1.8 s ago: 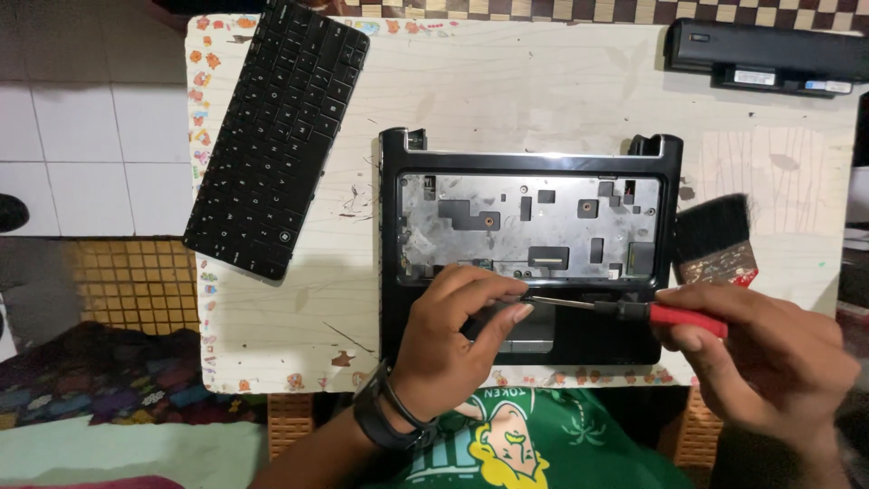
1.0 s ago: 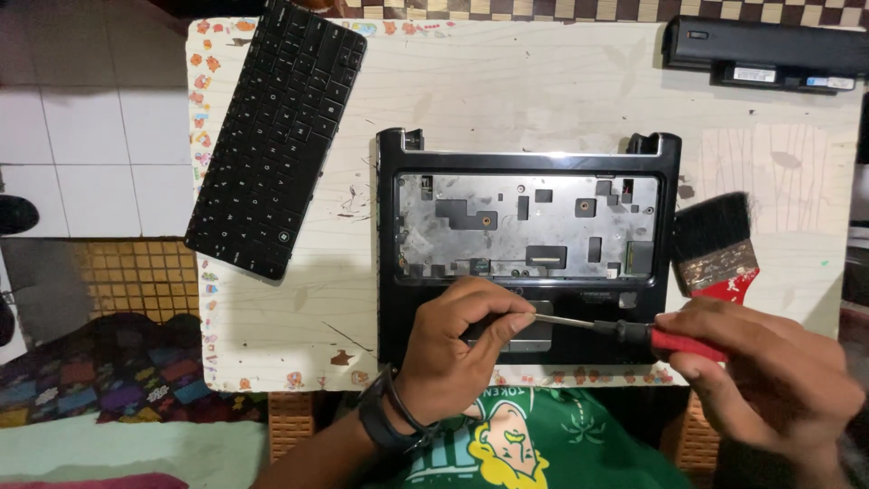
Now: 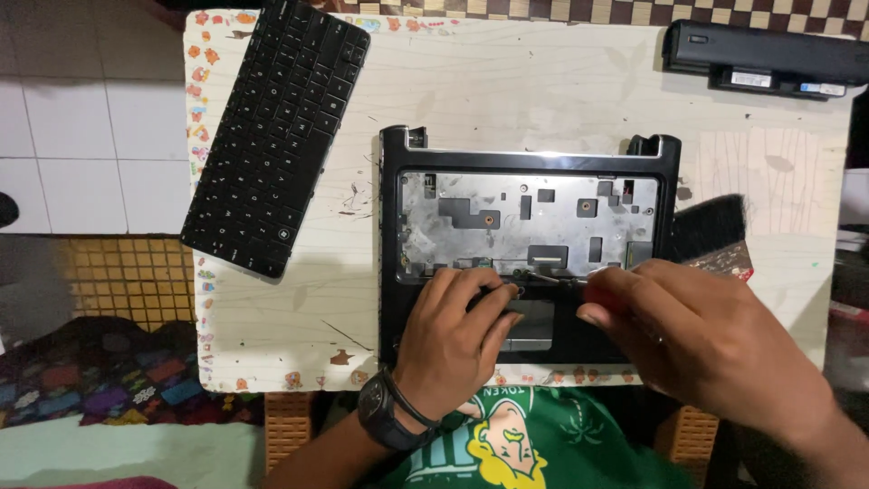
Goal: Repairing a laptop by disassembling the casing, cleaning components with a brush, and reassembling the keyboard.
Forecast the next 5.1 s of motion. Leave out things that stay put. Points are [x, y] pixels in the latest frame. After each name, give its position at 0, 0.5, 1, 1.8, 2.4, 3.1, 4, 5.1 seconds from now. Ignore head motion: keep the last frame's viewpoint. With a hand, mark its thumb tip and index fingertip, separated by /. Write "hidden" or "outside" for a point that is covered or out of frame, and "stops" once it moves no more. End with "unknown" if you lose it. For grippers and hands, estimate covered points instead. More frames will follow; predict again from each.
red-handled screwdriver: [587, 288] [582, 289] [577, 291] [570, 292] [563, 289] [553, 284] [546, 306] [569, 308]
left hand: [514, 313]/[512, 289] [515, 315]/[511, 289] [521, 317]/[509, 287] [537, 293]/[561, 293] [536, 302]/[547, 297] [552, 300]/[562, 280] [547, 329]/[540, 266] [535, 299]/[555, 297]
right hand: [593, 321]/[610, 292] [587, 320]/[613, 302] [575, 329]/[598, 300] [558, 314]/[607, 302] [579, 319]/[559, 279] [547, 301]/[581, 281] [543, 324]/[577, 321] [547, 343]/[589, 294]

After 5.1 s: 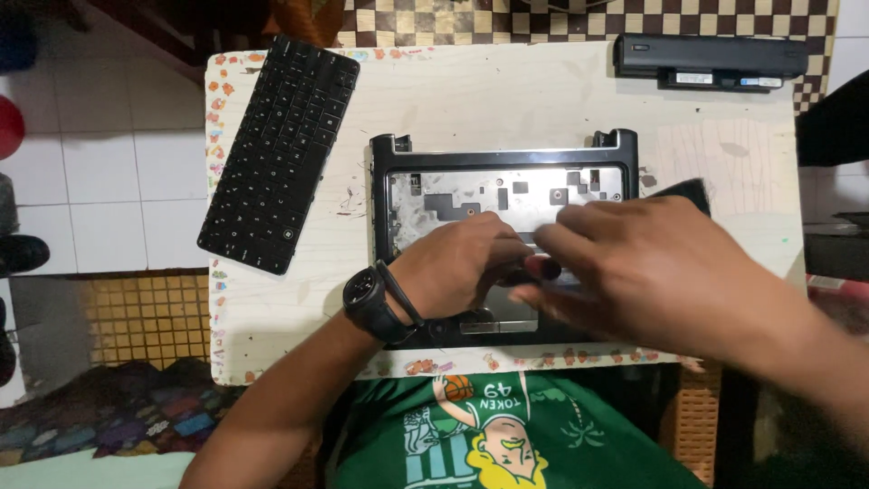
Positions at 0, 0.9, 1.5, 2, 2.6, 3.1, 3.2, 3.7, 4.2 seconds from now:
red-handled screwdriver: [540, 268] [538, 263] [556, 259] [779, 171] [799, 120] [802, 138] [788, 170] [683, 299] [669, 305]
left hand: [516, 273]/[534, 270] [476, 253]/[518, 240] [491, 261]/[502, 242] [528, 305]/[515, 261] [523, 300]/[519, 258] [527, 277]/[523, 245] [543, 276]/[537, 245] [582, 297]/[581, 280] [577, 289]/[570, 278]
right hand: [523, 299]/[559, 255] [516, 282]/[577, 267] [553, 277]/[605, 278] [814, 172]/[828, 175] [825, 110]/[832, 121] [837, 124]/[836, 135] [835, 159]/[827, 169] [740, 301]/[723, 292] [719, 313]/[702, 302]

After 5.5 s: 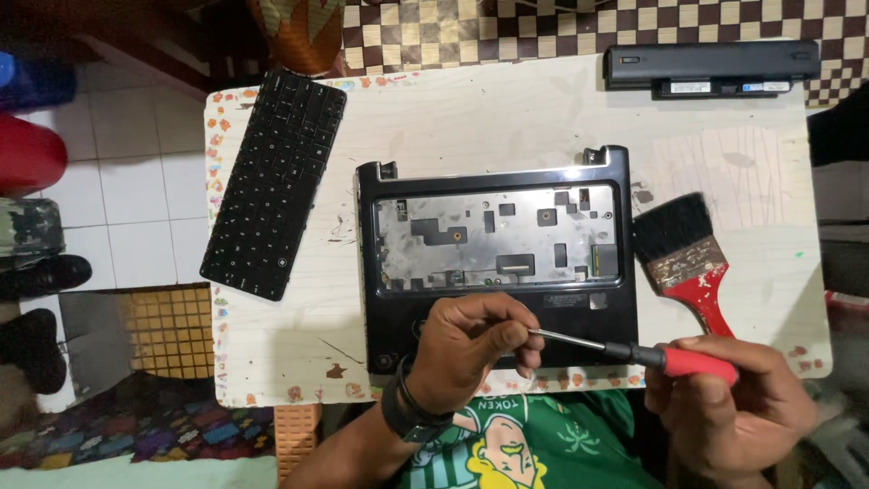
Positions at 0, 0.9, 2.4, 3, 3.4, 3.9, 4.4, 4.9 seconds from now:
red-handled screwdriver: [644, 356] [630, 348] [660, 193] [659, 193] [655, 193] [646, 190] [645, 197] [655, 198]
left hand: [521, 331]/[533, 326] [525, 314]/[534, 304] [659, 206]/[677, 180] [617, 206]/[677, 201] [605, 202]/[661, 193] [595, 215]/[648, 197] [600, 223]/[651, 201] [607, 210]/[651, 199]
right hand: [700, 374]/[691, 344] [665, 372]/[686, 339] [672, 167]/[726, 212] [630, 199]/[704, 191] [646, 162]/[709, 177] [652, 199]/[690, 195] [642, 197]/[688, 193] [666, 180]/[722, 192]

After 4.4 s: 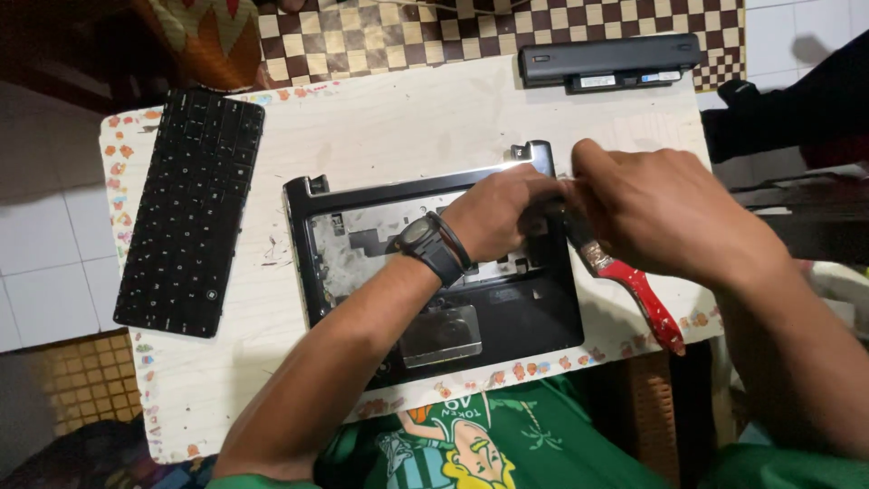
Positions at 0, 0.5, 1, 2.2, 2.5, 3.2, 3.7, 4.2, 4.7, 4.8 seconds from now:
red-handled screwdriver: [568, 194] [577, 195] [583, 196] [610, 205] [536, 267] [476, 283] [472, 282] [461, 278] hidden hidden
left hand: [533, 221]/[575, 196] [537, 209]/[575, 194] [561, 222]/[568, 205] [533, 166]/[559, 151] [537, 182]/[553, 177] [436, 287]/[448, 286] [442, 290]/[460, 283] [463, 305]/[448, 299] [430, 291]/[445, 295] [425, 296]/[446, 294]
right hand: [564, 195]/[604, 188] [583, 177]/[633, 183] [573, 208]/[616, 191] [601, 217]/[624, 202] [552, 277]/[544, 261] [483, 296]/[483, 284] [484, 302]/[488, 291] [472, 309]/[474, 288] [472, 311]/[478, 293] [478, 301]/[448, 285]

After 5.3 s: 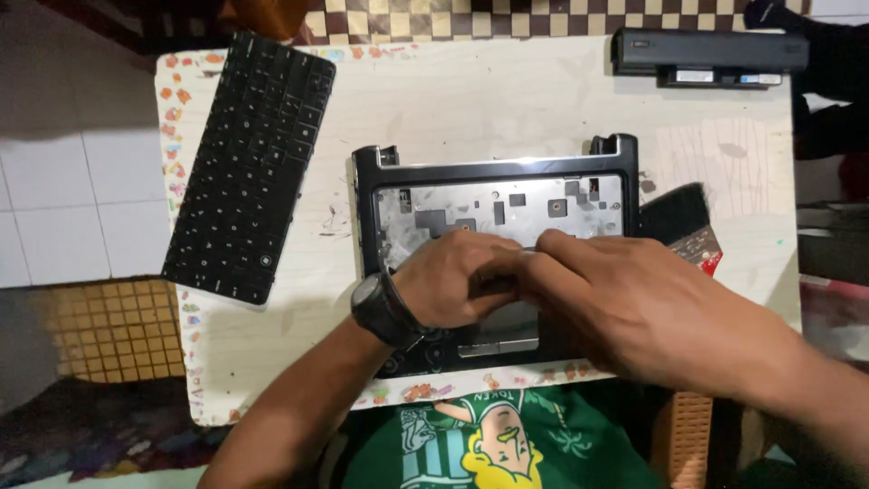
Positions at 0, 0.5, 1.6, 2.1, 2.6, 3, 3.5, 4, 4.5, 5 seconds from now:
red-handled screwdriver: hidden hidden hidden [549, 292] [542, 284] [545, 287] [542, 268] [553, 285] [560, 297] [706, 222]
left hand: [525, 291]/[522, 287] [506, 297]/[524, 287] [517, 293]/[516, 295] [513, 298]/[539, 295] [513, 307]/[536, 302] [535, 308]/[541, 301] [506, 271]/[542, 241] [394, 187]/[429, 153] [392, 177]/[425, 153] [347, 178]/[383, 138]
right hand: [548, 309]/[513, 273] [517, 312]/[538, 261] [511, 299]/[545, 278] [514, 320]/[568, 283] [514, 293]/[557, 283] [529, 304]/[569, 290] [534, 286]/[552, 249] [543, 305]/[582, 284] [563, 306]/[587, 308] [704, 260]/[746, 224]

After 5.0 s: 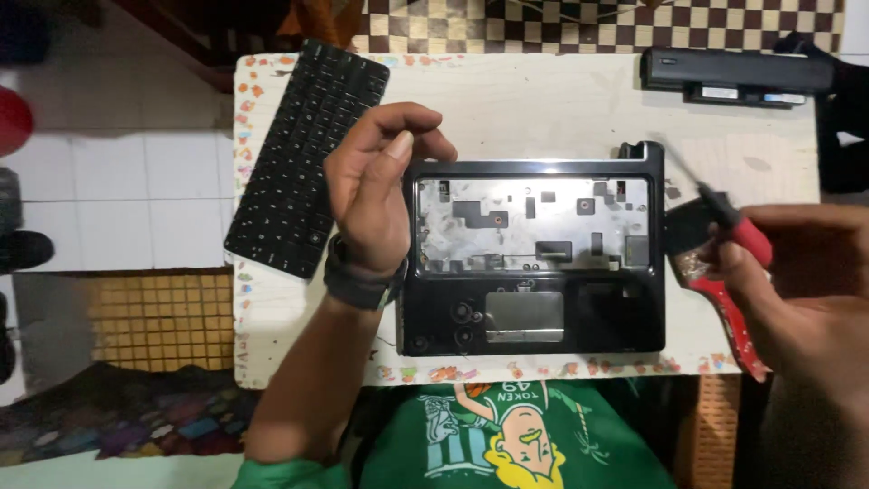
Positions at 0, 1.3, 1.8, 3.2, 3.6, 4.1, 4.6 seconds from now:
red-handled screwdriver: [720, 211] [662, 308] [673, 302] [663, 299] [753, 284] [765, 256] [760, 259]
black laptop base: [534, 257] [538, 259] [530, 258] [521, 269] [512, 236] [511, 209] [516, 216]
left hand: [404, 145]/[434, 116] [418, 293]/[405, 264] [435, 292]/[399, 256] [438, 271]/[425, 240] [418, 256]/[407, 225] [416, 213]/[408, 178] [413, 223]/[411, 196]
right hand: [718, 245]/[757, 213] [643, 299]/[662, 285] [662, 285]/[663, 275] [646, 280]/[653, 282] [717, 271]/[749, 263] [752, 263]/[773, 255] [758, 279]/[803, 300]

